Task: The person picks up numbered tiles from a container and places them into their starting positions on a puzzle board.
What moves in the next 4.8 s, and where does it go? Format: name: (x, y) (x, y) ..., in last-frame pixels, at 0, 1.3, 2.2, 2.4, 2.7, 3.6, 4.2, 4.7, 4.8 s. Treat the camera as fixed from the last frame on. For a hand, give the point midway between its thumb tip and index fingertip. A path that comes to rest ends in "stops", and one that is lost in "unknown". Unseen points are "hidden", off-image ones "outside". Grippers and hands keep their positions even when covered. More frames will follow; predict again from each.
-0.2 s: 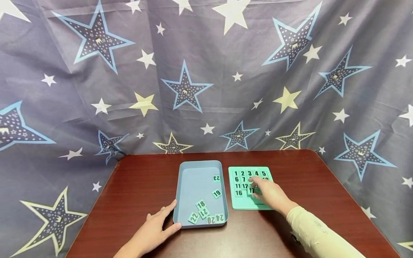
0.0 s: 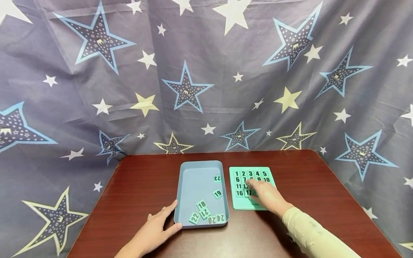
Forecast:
green number tile 18: (202, 205) (202, 205) (202, 205) (202, 205) (202, 206) (205, 199) (257, 189) (257, 194) (256, 193)
right hand: (242, 189) (240, 190) (235, 188) (223, 190) (198, 203) (200, 196) (250, 186) (252, 190) (252, 191)

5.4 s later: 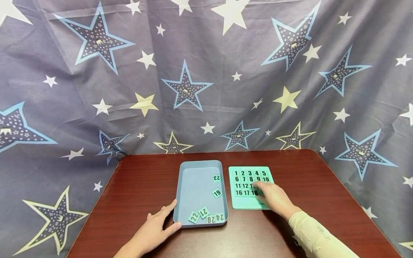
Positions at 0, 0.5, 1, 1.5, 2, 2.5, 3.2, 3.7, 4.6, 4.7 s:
green number tile 19: (217, 193) (217, 193) (217, 193) (217, 193) (215, 194) (213, 196) (227, 184) (266, 187) (262, 192) (261, 192)
right hand: (250, 190) (248, 190) (248, 190) (233, 186) (210, 191) (208, 195) (221, 181) (257, 183) (256, 189) (255, 189)

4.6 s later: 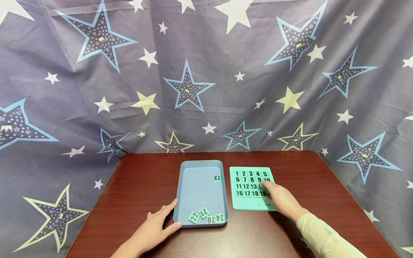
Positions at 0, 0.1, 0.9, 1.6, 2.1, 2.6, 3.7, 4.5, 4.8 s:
green number tile 20: (211, 219) (211, 219) (211, 219) (211, 219) (212, 200) (211, 201) (211, 197) (272, 193) (272, 193)
right hand: (257, 190) (256, 190) (255, 187) (204, 208) (203, 198) (203, 199) (206, 192) (265, 187) (265, 188)

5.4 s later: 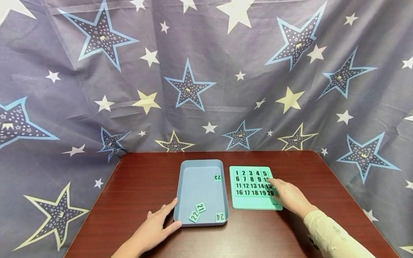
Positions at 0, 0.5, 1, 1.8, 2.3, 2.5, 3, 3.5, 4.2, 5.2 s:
green number tile 21: (201, 208) (201, 208) (201, 208) (201, 211) (203, 209) (203, 209) (199, 206) (198, 203) (227, 190) (240, 199)
right hand: (264, 188) (265, 188) (265, 188) (195, 209) (196, 211) (197, 209) (195, 207) (196, 203) (221, 186) (235, 194)

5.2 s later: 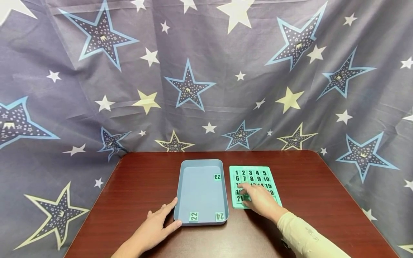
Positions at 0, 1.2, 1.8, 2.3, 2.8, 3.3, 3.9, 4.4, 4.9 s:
green number tile 22: (194, 216) (194, 216) (195, 217) (194, 217) (194, 218) (195, 217) (203, 204) (257, 193) (252, 200)
right hand: (235, 193) (227, 191) (190, 215) (189, 217) (189, 217) (190, 216) (198, 201) (249, 189) (246, 196)

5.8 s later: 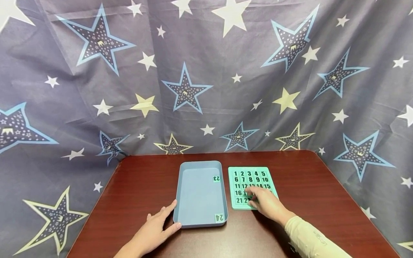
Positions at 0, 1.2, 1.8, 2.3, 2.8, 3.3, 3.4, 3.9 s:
green number tile 23: (216, 178) hidden (208, 185) (206, 186) (206, 187) (205, 187) (205, 187) (247, 184)
right hand: (241, 196) (204, 176) (200, 185) (202, 183) (199, 184) (200, 185) (200, 183) (240, 181)

